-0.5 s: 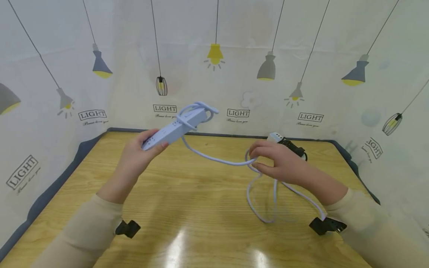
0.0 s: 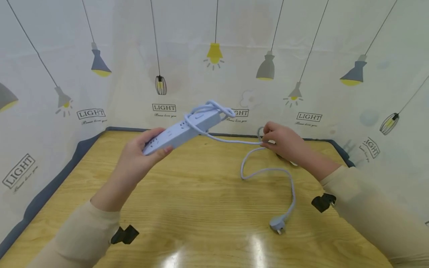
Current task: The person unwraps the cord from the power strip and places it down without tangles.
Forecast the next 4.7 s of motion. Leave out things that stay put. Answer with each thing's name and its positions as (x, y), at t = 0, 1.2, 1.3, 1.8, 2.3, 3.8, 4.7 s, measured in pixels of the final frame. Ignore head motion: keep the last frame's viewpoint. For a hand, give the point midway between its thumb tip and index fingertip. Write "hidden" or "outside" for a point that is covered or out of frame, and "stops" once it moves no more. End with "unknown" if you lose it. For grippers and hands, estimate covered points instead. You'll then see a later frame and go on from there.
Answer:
light blue power strip with matching cord: (182, 132) (197, 172) (195, 167) (179, 144) (170, 134) (183, 166) (160, 132)
left hand: (172, 137) (188, 170) (187, 167) (170, 147) (163, 139) (176, 165) (153, 138)
right hand: (260, 145) (280, 94) (278, 96) (278, 116) (275, 130) (285, 100) (296, 120)

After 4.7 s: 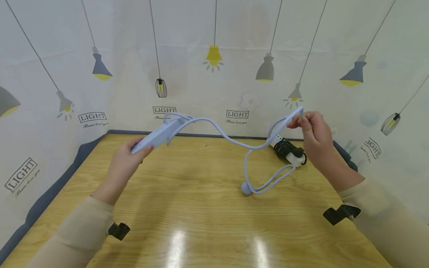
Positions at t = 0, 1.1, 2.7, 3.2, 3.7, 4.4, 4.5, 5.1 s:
light blue power strip with matching cord: (160, 135) (160, 123) (197, 144) (209, 166) (207, 179) (184, 156) (181, 153) (183, 157)
left hand: (153, 141) (152, 131) (185, 150) (195, 167) (195, 177) (175, 158) (172, 155) (175, 158)
right hand: (295, 121) (266, 152) (221, 163) (233, 152) (246, 131) (267, 127) (269, 130) (276, 149)

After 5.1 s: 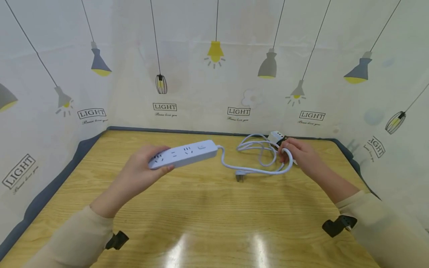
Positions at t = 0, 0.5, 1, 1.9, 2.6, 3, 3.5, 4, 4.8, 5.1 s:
light blue power strip with matching cord: (183, 155) (188, 162) (191, 164) (195, 164) (188, 163) (186, 162) (180, 161) (173, 160) (175, 160) (178, 159)
left hand: (175, 157) (180, 162) (185, 164) (185, 164) (177, 164) (174, 164) (168, 163) (161, 160) (177, 164) (189, 168)
right hand: (278, 147) (271, 159) (261, 170) (259, 160) (252, 159) (244, 162) (242, 152) (253, 160) stops

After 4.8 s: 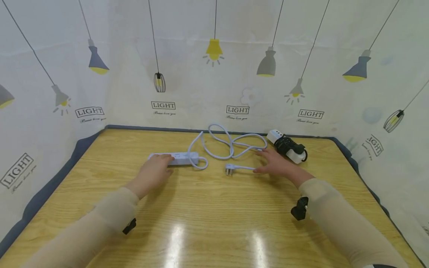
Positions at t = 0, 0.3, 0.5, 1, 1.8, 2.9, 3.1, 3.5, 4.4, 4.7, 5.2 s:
light blue power strip with matching cord: (174, 159) (177, 158) (177, 157) (164, 152) (139, 146) (128, 139) stops
left hand: (176, 163) (188, 166) (187, 165) (173, 161) (151, 154) (137, 147) (139, 147) (146, 145) (174, 147) (188, 147) (206, 151)
right hand: (253, 160) (253, 160) (251, 160) (235, 159) (211, 154) (196, 153) (199, 151) (212, 148) (243, 158) (254, 159) (278, 154)

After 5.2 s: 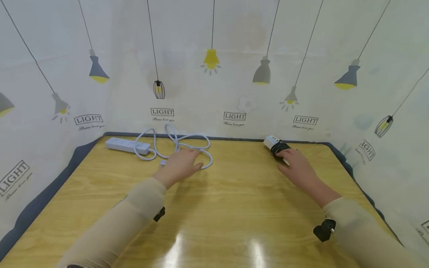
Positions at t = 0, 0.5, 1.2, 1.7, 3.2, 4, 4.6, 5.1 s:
white power strip with black cord: (280, 149) (282, 151) (281, 150) (277, 154) (236, 177) (226, 178) (224, 162) (224, 156)
left hand: (204, 157) (216, 162) (226, 164) (226, 165) (219, 169) (215, 183) (216, 170) (216, 165)
right hand: (275, 158) (288, 151) (284, 152) (284, 155) (251, 176) (244, 170) (245, 150) (243, 145)

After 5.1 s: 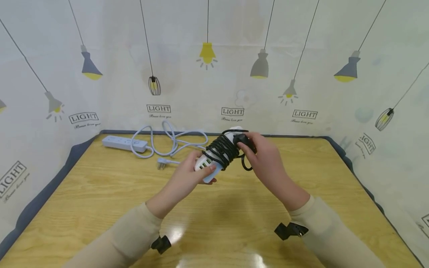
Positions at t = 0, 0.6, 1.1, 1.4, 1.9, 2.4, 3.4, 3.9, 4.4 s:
white power strip with black cord: (221, 153) (222, 152) (224, 150) (224, 152) (223, 153) (225, 149) (223, 147) (215, 142) (203, 134)
left hand: (213, 162) (216, 162) (219, 160) (218, 162) (218, 160) (220, 159) (216, 155) (209, 150) (194, 142)
right hand: (240, 142) (241, 139) (244, 135) (244, 137) (241, 134) (243, 132) (258, 125) (259, 128) (246, 146)

